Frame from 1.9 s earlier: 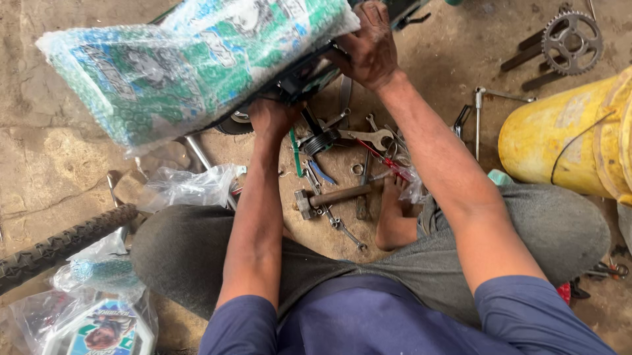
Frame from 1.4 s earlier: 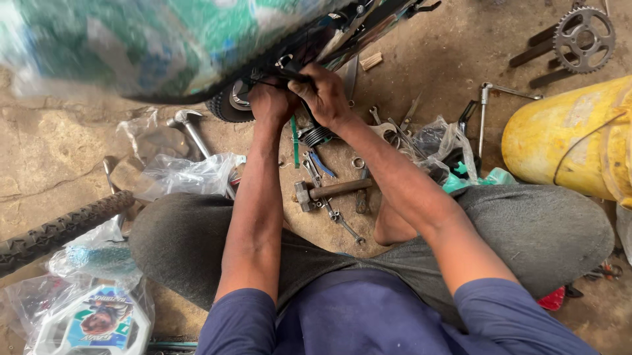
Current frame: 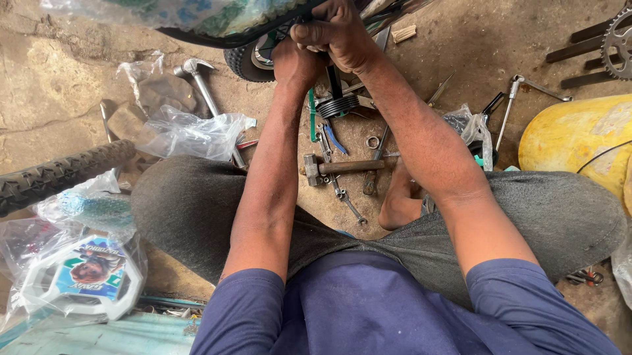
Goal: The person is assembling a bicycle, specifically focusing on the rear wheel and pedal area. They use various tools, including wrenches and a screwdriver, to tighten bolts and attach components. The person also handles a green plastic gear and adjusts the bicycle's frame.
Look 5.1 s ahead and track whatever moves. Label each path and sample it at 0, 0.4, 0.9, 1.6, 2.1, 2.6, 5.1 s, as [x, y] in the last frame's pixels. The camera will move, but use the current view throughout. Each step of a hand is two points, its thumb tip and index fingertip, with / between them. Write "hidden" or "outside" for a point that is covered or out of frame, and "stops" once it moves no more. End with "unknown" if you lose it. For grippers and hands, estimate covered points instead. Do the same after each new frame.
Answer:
green child's bicycle with bubble-wrapped seat: [267, 18] [263, 21] [266, 22] outside outside outside hidden
left hand: [324, 51]/[313, 45] [321, 47]/[315, 46] [320, 51]/[313, 51] [334, 64]/[320, 44] [335, 67]/[320, 55] [327, 69]/[316, 63] unknown
right hand: [300, 36]/[312, 43] [307, 31]/[308, 34] [303, 35]/[313, 45] [357, 61]/[346, 38] [333, 64]/[348, 21] [349, 43]/[335, 18] [314, 188]/[316, 186]

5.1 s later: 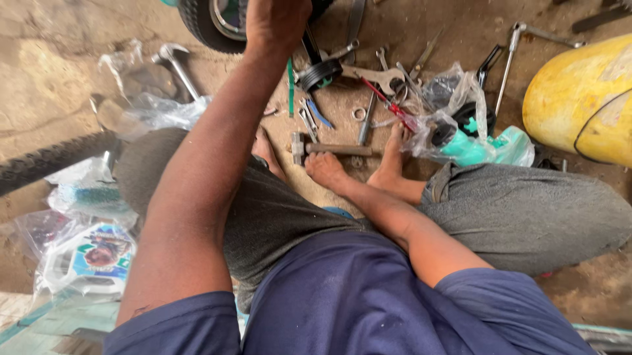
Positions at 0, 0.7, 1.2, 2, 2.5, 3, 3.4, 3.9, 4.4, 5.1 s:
green child's bicycle with bubble-wrapped seat: hidden [241, 3] outside outside outside outside outside outside outside outside
right hand: [315, 167]/[317, 165] [316, 139]/[310, 132] [308, 25]/[310, 22] [315, 19]/[307, 24] [314, 20]/[308, 22] [305, 23]/[309, 19] [304, 21]/[304, 21] [303, 21]/[304, 20] [299, 20]/[296, 35] [313, 20]/[303, 21]

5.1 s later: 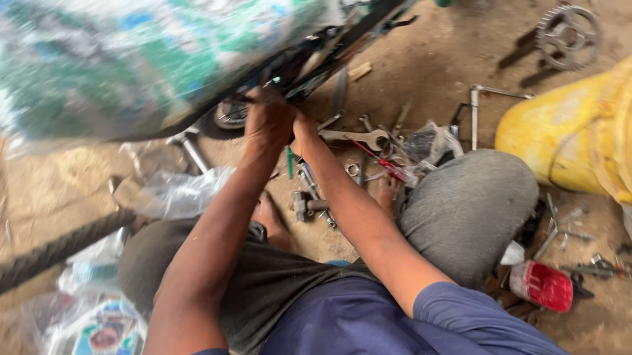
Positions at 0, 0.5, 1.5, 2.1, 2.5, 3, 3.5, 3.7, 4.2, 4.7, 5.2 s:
green child's bicycle with bubble-wrapped seat: [262, 54] [273, 54] [303, 58] [275, 69] [274, 83] [221, 86] [221, 83] [221, 82] [230, 75] [269, 53] [275, 53]
silver offset ring wrench: [330, 120] [330, 120] [330, 120] [330, 120] [330, 120] [330, 120] [330, 120] [312, 107] [312, 109] [351, 148] [343, 127]
left hand: [278, 107]/[269, 102] [273, 110]/[265, 109] [267, 128]/[265, 132] [288, 114]/[283, 117] [273, 136]/[256, 122] [280, 79]/[272, 77] unknown
right hand: [298, 103]/[290, 104] outside outside [441, 61]/[440, 63] [417, 78]/[416, 79] [394, 114]/[393, 115] [338, 142]/[339, 140] [321, 130]/[318, 120] [321, 121]/[330, 115] [354, 154]/[366, 147] [349, 125]/[351, 122]

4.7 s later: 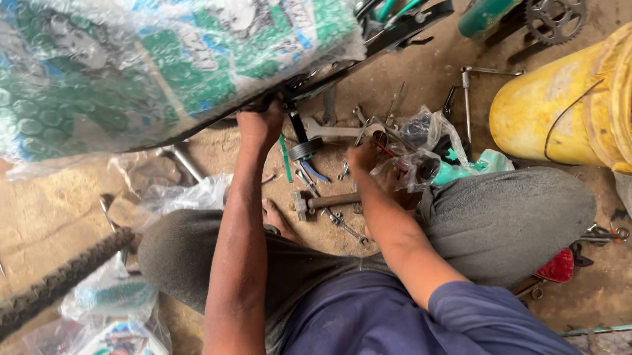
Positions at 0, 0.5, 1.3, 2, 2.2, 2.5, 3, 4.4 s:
silver offset ring wrench: [357, 146] [352, 129] [311, 109] [335, 105] [329, 102] [309, 122] [334, 96] [313, 107]
right hand: [354, 148]/[365, 140] [349, 121]/[351, 118] [309, 102]/[307, 102] [338, 96]/[333, 96] [326, 98]/[325, 96] [306, 113]/[304, 111] [338, 94]/[334, 94] [312, 102]/[311, 101]

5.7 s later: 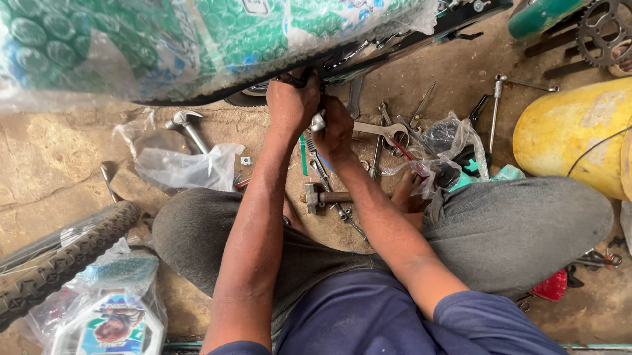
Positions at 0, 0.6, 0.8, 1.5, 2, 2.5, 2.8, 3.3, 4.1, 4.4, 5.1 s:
green child's bicycle with bubble-wrapped seat: [296, 41] [301, 37] [299, 37] [304, 35] [303, 41] [306, 42] [297, 46] [296, 46] [292, 50] [310, 34] [312, 34]
silver offset ring wrench: [318, 118] [367, 85] [347, 94] [350, 90] [363, 81] [365, 84] [327, 106] [357, 96] [367, 88] [355, 81] [375, 90]
right hand: [320, 110]/[319, 104] [360, 83]/[357, 83] [347, 84]/[340, 86] [339, 88]/[337, 88] [345, 90]/[343, 87] [360, 80]/[355, 81] [318, 97]/[322, 91] [361, 79]/[353, 82] [369, 84]/[363, 87] [350, 78]/[346, 83] [376, 84]/[371, 86]

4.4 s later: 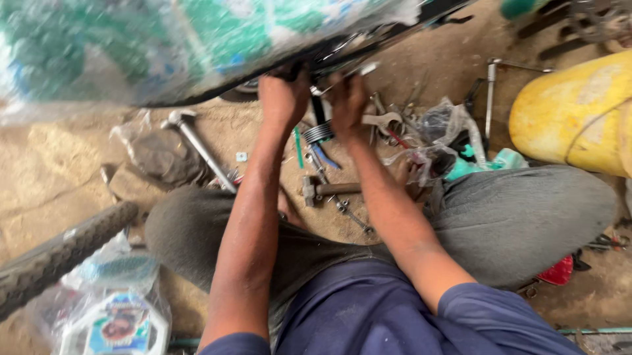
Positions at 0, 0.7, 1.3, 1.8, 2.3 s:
green child's bicycle with bubble-wrapped seat: [296, 35] [298, 35] [290, 41] [289, 44] [278, 50]
silver offset ring wrench: [346, 79] [367, 88] [365, 73] [366, 83] [338, 166]
left hand: [305, 69]/[302, 66] [310, 65]/[309, 58] [309, 73]/[304, 71] [299, 62]/[294, 63] [296, 64]/[289, 65]
right hand: [340, 77]/[337, 81] [368, 81]/[362, 84] [365, 69]/[357, 74] [369, 75]/[364, 78] [348, 130]/[335, 140]

